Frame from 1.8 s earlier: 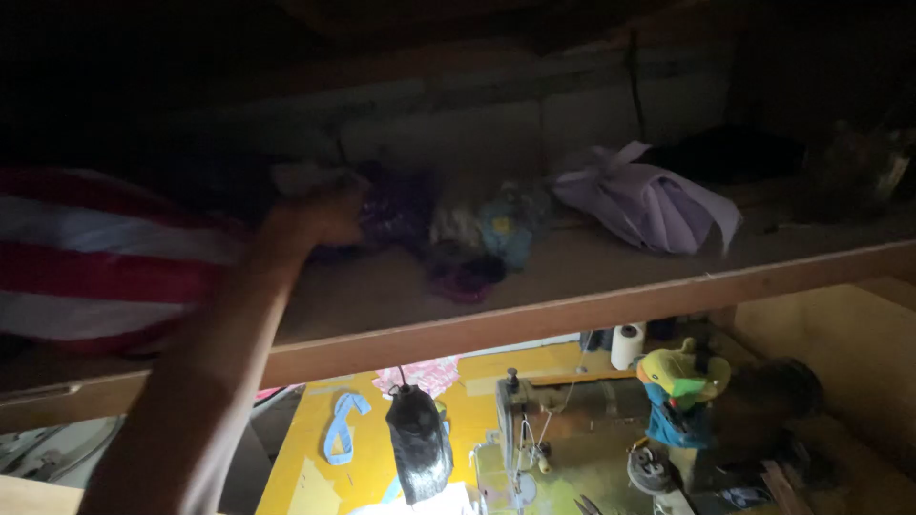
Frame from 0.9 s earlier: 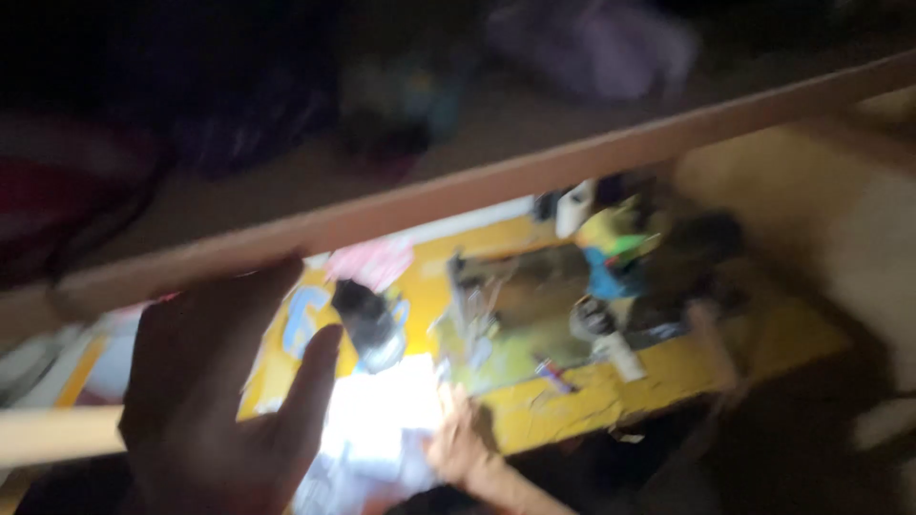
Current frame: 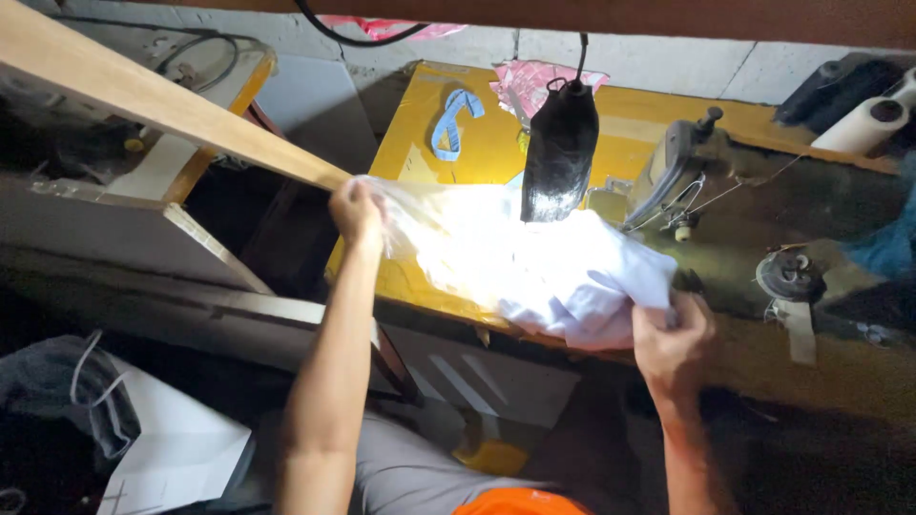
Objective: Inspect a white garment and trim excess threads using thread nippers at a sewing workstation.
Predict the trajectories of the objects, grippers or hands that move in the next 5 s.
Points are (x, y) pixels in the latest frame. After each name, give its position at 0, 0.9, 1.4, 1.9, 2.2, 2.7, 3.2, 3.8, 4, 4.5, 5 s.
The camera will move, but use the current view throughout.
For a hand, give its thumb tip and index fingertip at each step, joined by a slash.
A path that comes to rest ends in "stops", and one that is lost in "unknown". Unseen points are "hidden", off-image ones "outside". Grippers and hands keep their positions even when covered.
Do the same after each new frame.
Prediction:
white garment: (580, 279) (602, 279) (609, 282) (606, 284) (604, 285) (579, 292) (466, 243) (465, 231) (468, 227) (472, 221) (448, 205)
red and blue thread nippers: (710, 297) (710, 297) (710, 297) (710, 297) (710, 297) (710, 297) (694, 291) (589, 320) (524, 295) (788, 415) (723, 391)
clear plastic bag: (415, 229) (614, 106) (635, 135) (657, 121) (640, 140) (658, 127) stops
left hand: (364, 181)/(365, 176) (522, 74)/(517, 59) (527, 92)/(528, 92) (541, 91)/(547, 109) (590, 144)/(571, 143) (543, 263)/(532, 242) (412, 234)/(403, 218) (490, 276)/(489, 267) (475, 258)/(475, 257) (436, 202)/(438, 195) (377, 158)/(384, 164)
right hand: (640, 297)/(667, 296) (654, 312)/(676, 313) (652, 311)/(673, 330) (653, 315)/(673, 330) (653, 317)/(670, 333) (620, 322)/(647, 316) (668, 306)/(694, 288) (564, 316)/(582, 299) (538, 302)/(540, 309) (768, 401)/(772, 415) (691, 373)/(718, 414)

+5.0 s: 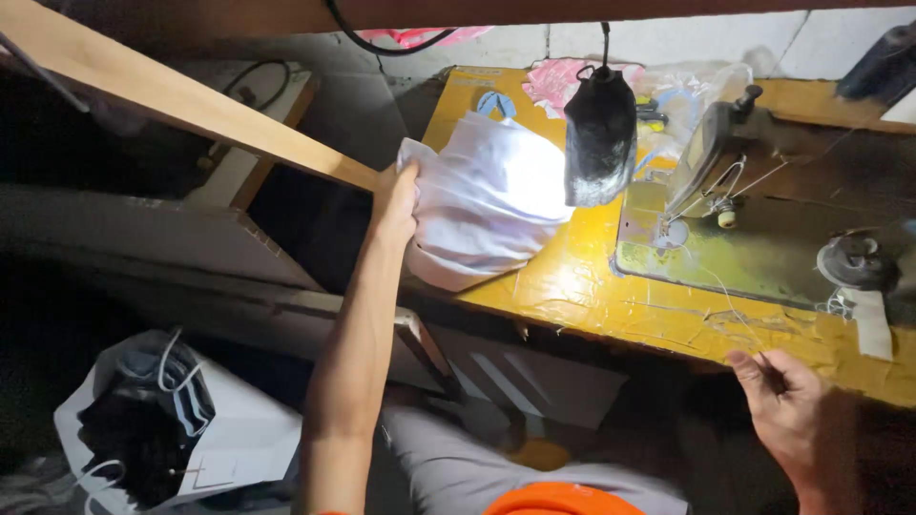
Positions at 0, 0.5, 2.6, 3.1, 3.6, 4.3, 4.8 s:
white garment: (484, 200) (476, 202) (560, 254) (559, 292) (590, 286) (555, 287) (547, 293)
red and blue thread nippers: (770, 376) hidden hidden (634, 322) (640, 341) (646, 353) (564, 269)
left hand: (415, 159)/(422, 165) (420, 191)/(431, 199) (370, 172)/(378, 165) (436, 463)/(464, 421) (575, 308)/(567, 295) (488, 261)/(489, 244) (515, 281)/(515, 276)
right hand: (734, 358)/(765, 400) (667, 379)/(656, 383) unknown

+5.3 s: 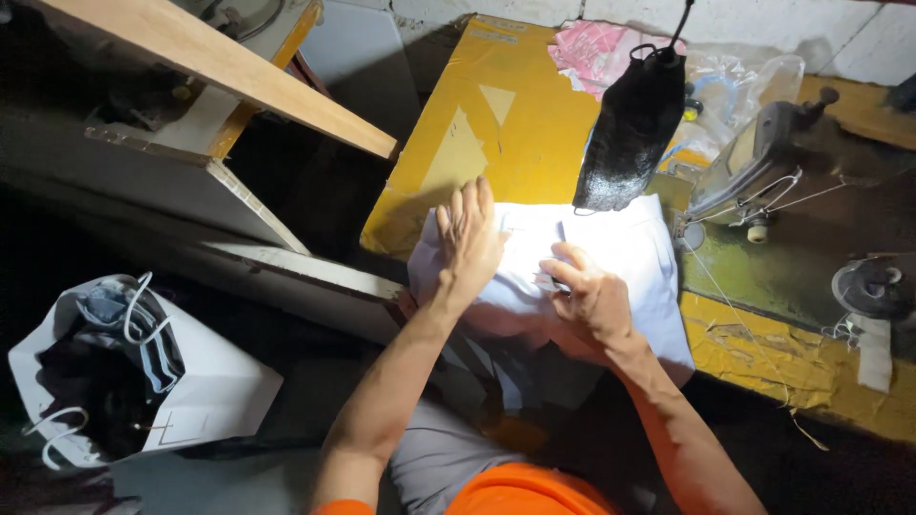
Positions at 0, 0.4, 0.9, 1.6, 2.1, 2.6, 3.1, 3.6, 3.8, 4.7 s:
white garment: (541, 279) (546, 273) (556, 275) (556, 332) (547, 295) stops
red and blue thread nippers: (558, 285) (582, 297) (574, 297) (561, 299) (572, 275) (582, 253) (563, 244) (569, 239) (567, 242) (559, 246)
left hand: (501, 229)/(483, 184) (492, 226)/(498, 213) (502, 242)/(510, 233) (488, 276)/(532, 299) (561, 232)/(551, 257) (550, 232)/(538, 211) (544, 238)/(540, 226) (543, 235)/(536, 220) (543, 235)/(535, 218) (542, 247)/(533, 233)
right hand: (546, 283)/(542, 269) (572, 295)/(566, 279) (536, 318)/(543, 307) (552, 286)/(554, 288) (604, 309)/(622, 290) (569, 247)/(566, 247) (551, 238)/(548, 237) (558, 234)/(555, 232) (556, 239)/(554, 238) (557, 244)/(556, 263)

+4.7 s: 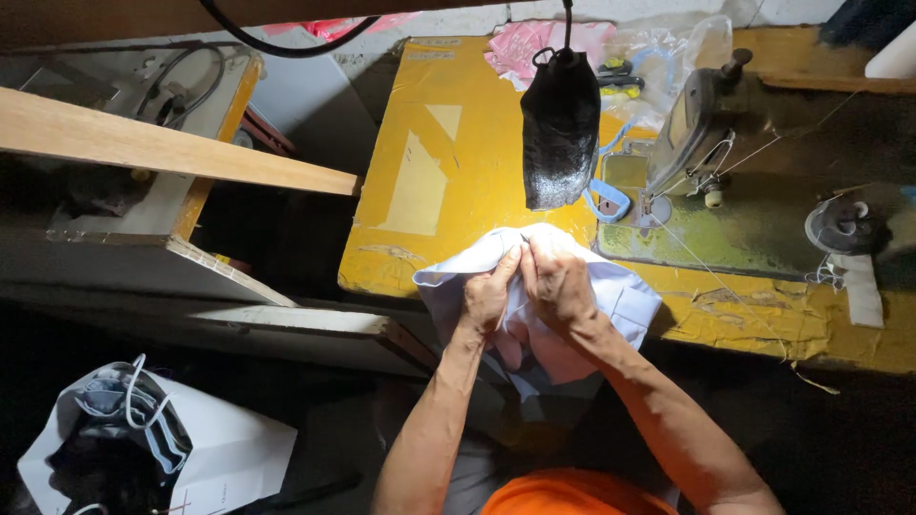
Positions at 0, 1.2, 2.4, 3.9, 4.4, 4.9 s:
white garment: (532, 300) (529, 300) (529, 299) (534, 308) (519, 308) (508, 325)
red and blue thread nippers: (528, 250) (538, 245) (531, 248) (550, 252) (539, 252) (526, 277)
left hand: (514, 253)/(504, 241) (513, 243)/(511, 231) (513, 245)/(507, 227) (518, 273)/(515, 258) (500, 246)/(484, 257) (503, 248)/(486, 264)
right hand: (526, 249)/(528, 267) (531, 245)/(530, 251) (529, 249)/(539, 259) (549, 250)/(555, 268) (535, 257)/(538, 262) (516, 277)/(517, 283)

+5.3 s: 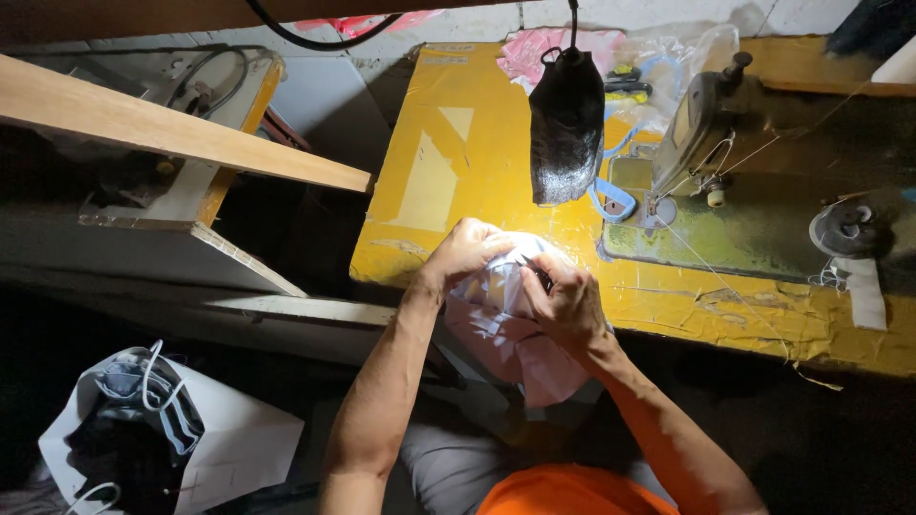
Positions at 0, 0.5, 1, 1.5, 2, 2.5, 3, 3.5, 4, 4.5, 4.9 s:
red and blue thread nippers: (537, 272) (538, 270) (539, 271) (540, 271) (540, 271) (540, 272) (542, 272) (572, 257) (540, 277) (537, 293) (528, 286)
left hand: (511, 244)/(497, 260) (513, 246)/(496, 262) (513, 246)/(499, 262) (515, 248)/(502, 262) (515, 248)/(503, 261) (517, 247)/(503, 263) (518, 248)/(505, 262) (518, 258)/(510, 267) (528, 252)/(521, 268) (524, 249)/(520, 260) (529, 257)/(526, 268)
right hand: (525, 270)/(527, 271) (527, 270)/(527, 273) (527, 269)/(528, 269) (529, 269)/(528, 271) (528, 269)/(529, 271) (529, 271)/(530, 273) (530, 267)/(528, 267) (543, 262)/(551, 262) (519, 277)/(519, 274) (517, 296)/(519, 307) (514, 291)/(516, 305)

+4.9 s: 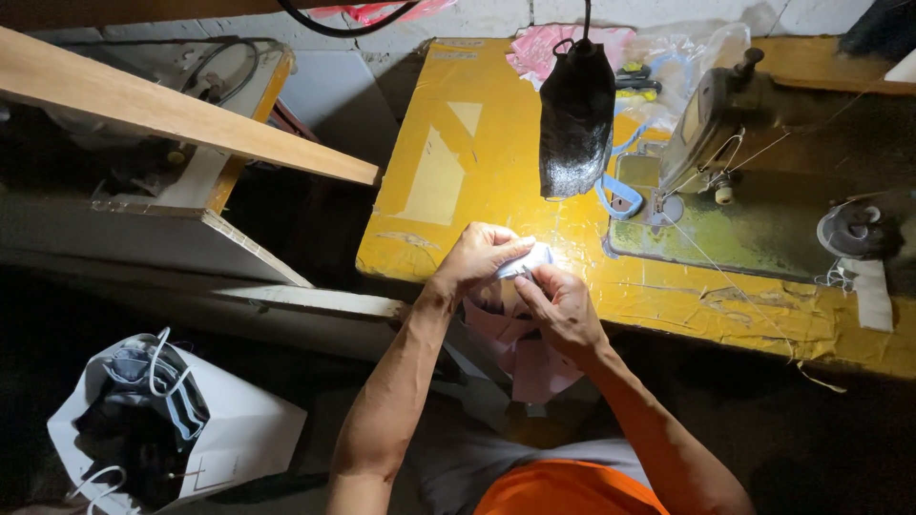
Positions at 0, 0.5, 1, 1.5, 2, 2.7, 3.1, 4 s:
white garment: (515, 318) (517, 318) (520, 320) (519, 323) (688, 387) (590, 311) (595, 311) (584, 323)
red and blue thread nippers: (531, 278) (535, 272) (537, 264) (589, 338) (601, 303) (618, 255) (647, 264) (606, 273)
left hand: (533, 249)/(530, 260) (526, 253)/(523, 259) (512, 282)/(513, 266) (508, 254)/(516, 240) (577, 307)/(580, 289) (594, 270)/(587, 258) (598, 259)/(589, 263) (579, 272)/(574, 267)
right hand: (518, 282)/(519, 297) (523, 269)/(524, 270) (534, 257)/(534, 262) (557, 332)/(574, 316) (711, 246)/(732, 215) (595, 256)/(599, 255) (616, 253)/(623, 244) (590, 276)/(601, 260)

